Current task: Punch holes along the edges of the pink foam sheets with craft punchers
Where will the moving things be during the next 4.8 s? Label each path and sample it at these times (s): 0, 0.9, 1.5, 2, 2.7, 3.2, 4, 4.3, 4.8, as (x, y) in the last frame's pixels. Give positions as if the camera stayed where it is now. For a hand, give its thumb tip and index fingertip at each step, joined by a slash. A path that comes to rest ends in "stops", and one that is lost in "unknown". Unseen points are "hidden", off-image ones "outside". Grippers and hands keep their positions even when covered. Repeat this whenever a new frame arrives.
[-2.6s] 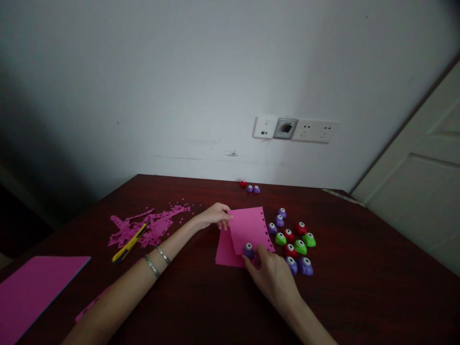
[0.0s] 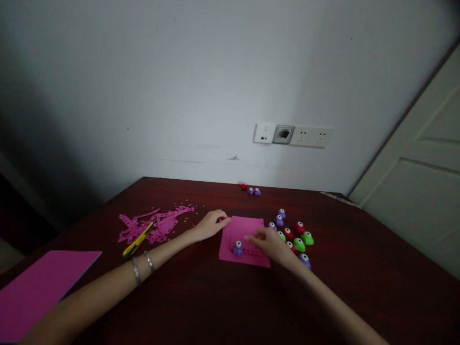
purple craft punch: (238, 248) (237, 249) (238, 249) (238, 250) (238, 248) (232, 257) (297, 213) stops
left hand: (231, 220)/(229, 224) (247, 243)/(230, 250) (247, 243)/(228, 251) (242, 235)/(234, 235) (236, 236)/(236, 229) (235, 236)/(235, 229) (235, 237)/(235, 230) (235, 237)/(236, 230) (234, 223)/(235, 222)
right hand: (245, 239)/(252, 247) (233, 245)/(245, 258) (231, 245)/(243, 257) (234, 242)/(247, 256) (231, 248)/(243, 254) (231, 255)/(237, 264) (292, 215)/(301, 223) (294, 208)/(305, 220) (257, 249)/(266, 263)

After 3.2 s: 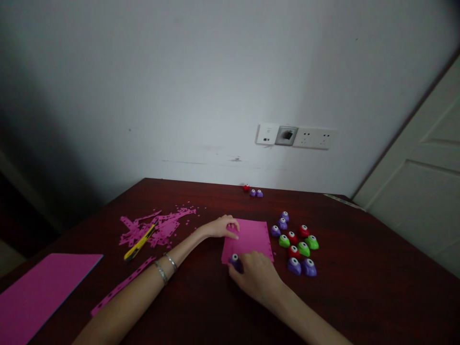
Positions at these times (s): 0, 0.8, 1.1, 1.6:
purple craft punch: (236, 262) (301, 216) stops
left hand: (238, 240)/(238, 232) (238, 240)/(238, 233) (238, 240)/(239, 232) (237, 226)/(238, 225)
right hand: (235, 260)/(241, 269) (295, 218)/(305, 226) (297, 210)/(309, 223) (262, 254)/(271, 269)

